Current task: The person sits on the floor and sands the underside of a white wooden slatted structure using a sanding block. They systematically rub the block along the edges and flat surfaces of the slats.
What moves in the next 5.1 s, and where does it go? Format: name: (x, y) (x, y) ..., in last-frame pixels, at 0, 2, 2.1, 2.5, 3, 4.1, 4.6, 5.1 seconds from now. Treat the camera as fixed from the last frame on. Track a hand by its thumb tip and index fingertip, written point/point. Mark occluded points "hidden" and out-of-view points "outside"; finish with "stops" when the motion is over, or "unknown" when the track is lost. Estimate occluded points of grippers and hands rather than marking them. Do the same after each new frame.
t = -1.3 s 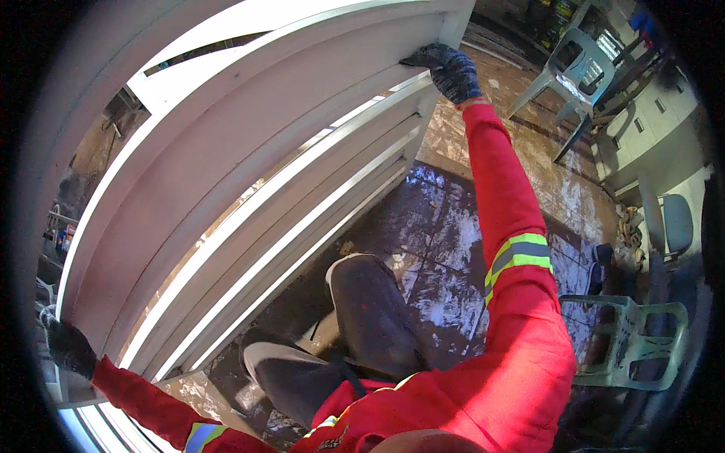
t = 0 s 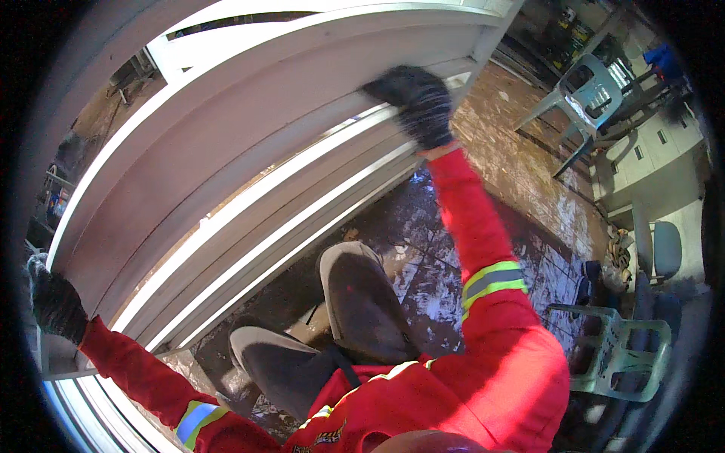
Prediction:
dark grey sanding block: (379, 88) (353, 105) (341, 112) (417, 74) (249, 164) (266, 153) (180, 227) (330, 117)
right hand: (389, 94)/(371, 83) (376, 99)/(365, 85) (361, 104)/(356, 93) (416, 80)/(404, 72) (259, 161)/(261, 140) (287, 144)/(275, 133) (190, 221)/(182, 201) (330, 131)/(299, 115)

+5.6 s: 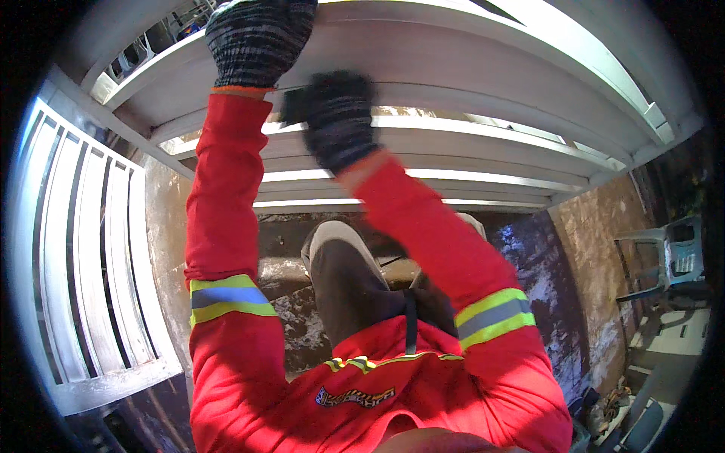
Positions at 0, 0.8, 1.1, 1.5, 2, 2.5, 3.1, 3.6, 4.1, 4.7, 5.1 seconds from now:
dark grey sanding block: (297, 106) (422, 94) (332, 104) (373, 100) (422, 100) (526, 116) (495, 347) (477, 327) (446, 357) (506, 299) (539, 283)
left hand: outside/(307, 0) outside/(311, 1) outside/(311, 2) outside outside/(313, 0) outside (306, 99)/(279, 80) (604, 180)/(615, 151) (633, 221)/(631, 205) (574, 170)/(587, 157) (178, 145)/(179, 120)
right hand: (326, 99)/(329, 92) (411, 111)/(405, 92) (357, 110)/(351, 94) (344, 94)/(346, 87) (418, 110)/(414, 95) (546, 138)/(542, 120) (493, 338)/(494, 339) (476, 324)/(475, 328) (447, 356)/(447, 362) (518, 294)/(516, 297) (538, 280)/(536, 283)

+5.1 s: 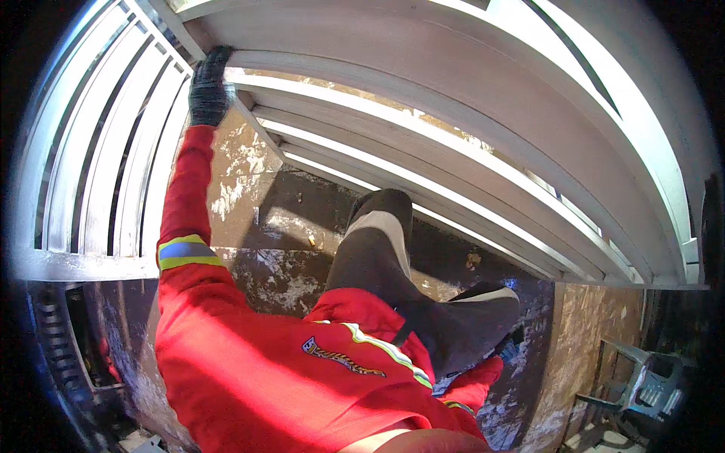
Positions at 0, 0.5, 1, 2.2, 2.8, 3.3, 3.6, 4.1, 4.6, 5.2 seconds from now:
dark grey sanding block: (515, 337) (489, 371) (498, 338) hidden (462, 256) (337, 203) (321, 211) (289, 182) (235, 91) (233, 93)
left hand: (221, 85)/(229, 62) (332, 110)/(320, 90) (569, 261)/(579, 244) (224, 115)/(221, 85) (306, 186)/(312, 163) (309, 215)/(318, 198) (309, 230)/(310, 205) (294, 200)/(297, 165) (232, 108)/(226, 88) (226, 111)/(222, 89)
right hand: (515, 334)/(512, 336) (511, 352)/(508, 352) (516, 336)/(513, 336) (519, 325)/(518, 324) (468, 262)/(470, 245) (348, 205)/(340, 168) (346, 211)/(336, 194) (307, 188)/(291, 166) (487, 155)/(487, 133) (490, 170)/(494, 152)

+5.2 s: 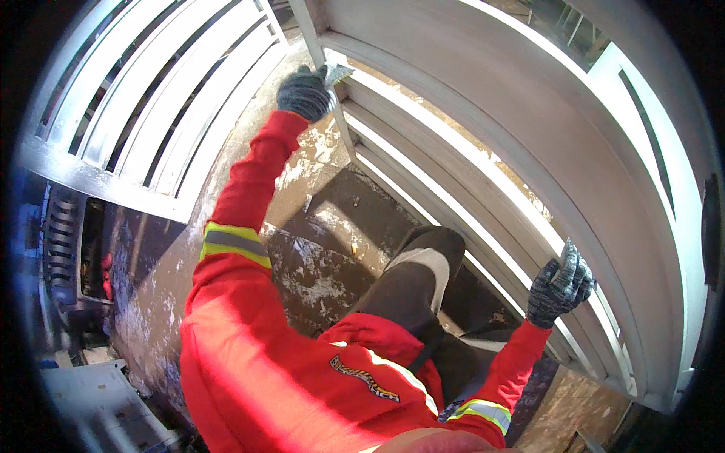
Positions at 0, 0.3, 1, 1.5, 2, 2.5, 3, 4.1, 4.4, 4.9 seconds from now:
dark grey sanding block: (336, 76) (346, 88) (357, 91) (358, 93) (347, 80) (341, 72) (340, 72) (358, 81) (352, 79) (325, 260)
left hand: (323, 93)/(325, 68) (330, 99)/(333, 73) (338, 103)/(337, 80) (337, 104)/(333, 81) (338, 102)/(334, 73) (332, 96)/(334, 68) (329, 95)/(330, 62) (346, 107)/(349, 68) (339, 102)/(340, 69) (323, 275)/(330, 251)
right hand: (559, 260)/(570, 245) (560, 262)/(572, 244) (559, 267)/(571, 248) (559, 267)/(571, 246) (556, 265)/(569, 245) (558, 265)/(570, 247) (557, 264)/(570, 243) (521, 233)/(544, 207) (456, 180)/(475, 142) (334, 92)/(347, 71)

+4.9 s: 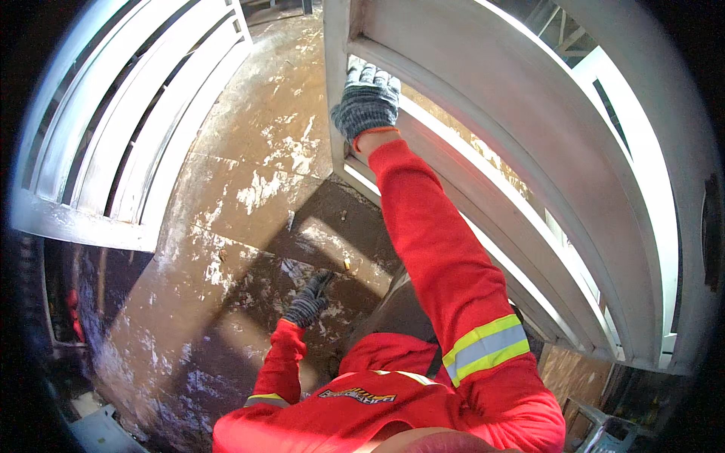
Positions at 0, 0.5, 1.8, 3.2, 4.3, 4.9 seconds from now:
dark grey sanding block: (323, 280) (326, 251) (516, 220) (485, 191) (351, 247) (483, 314)
left hand: (323, 296)/(327, 270) (327, 273)/(329, 241) (498, 213)/(522, 213) (466, 183)/(491, 180) (348, 258)/(346, 254) (469, 306)/(488, 293)
right hand: (340, 101)/(355, 78) (324, 101)/(340, 74) (595, 318)/(602, 313) (597, 305)/(597, 305) (435, 180)/(441, 155) (492, 307)/(492, 305)

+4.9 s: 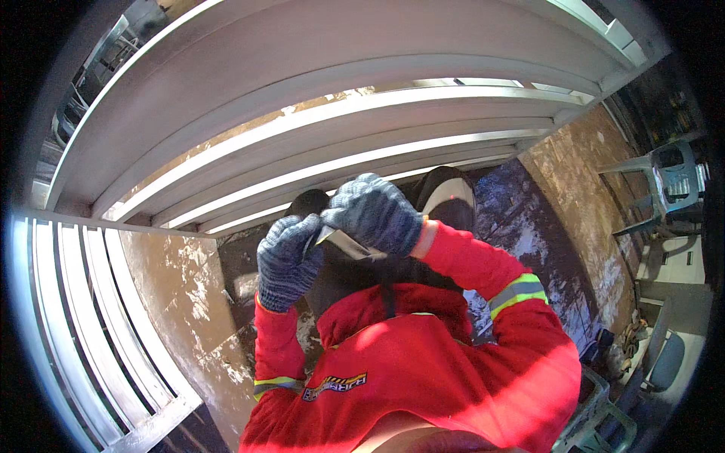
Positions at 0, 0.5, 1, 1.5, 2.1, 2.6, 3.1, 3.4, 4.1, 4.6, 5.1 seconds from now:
dark grey sanding block: (338, 238) (425, 180) (404, 151) (422, 112) (443, 106) (420, 107) (471, 103) (347, 133) (452, 118) (464, 116) (489, 113)
left hand: (317, 245)/(312, 222) (402, 197)/(414, 172) (379, 160)/(399, 121) (296, 138)/(289, 115) (301, 130)/(293, 110) (305, 130)/(295, 108) (300, 131)/(290, 111) (290, 136)/(282, 113) (284, 138)/(278, 112) stops
right hand: (337, 224)/(342, 221) (446, 184)/(440, 163) (423, 139)/(406, 110) (443, 121)/(434, 98) (456, 108)/(446, 95) (432, 114)/(424, 101) (478, 119)/(478, 95) (366, 129)/(364, 108) (468, 119)/(469, 97) (480, 114)/(479, 92) (500, 106)/(497, 92)

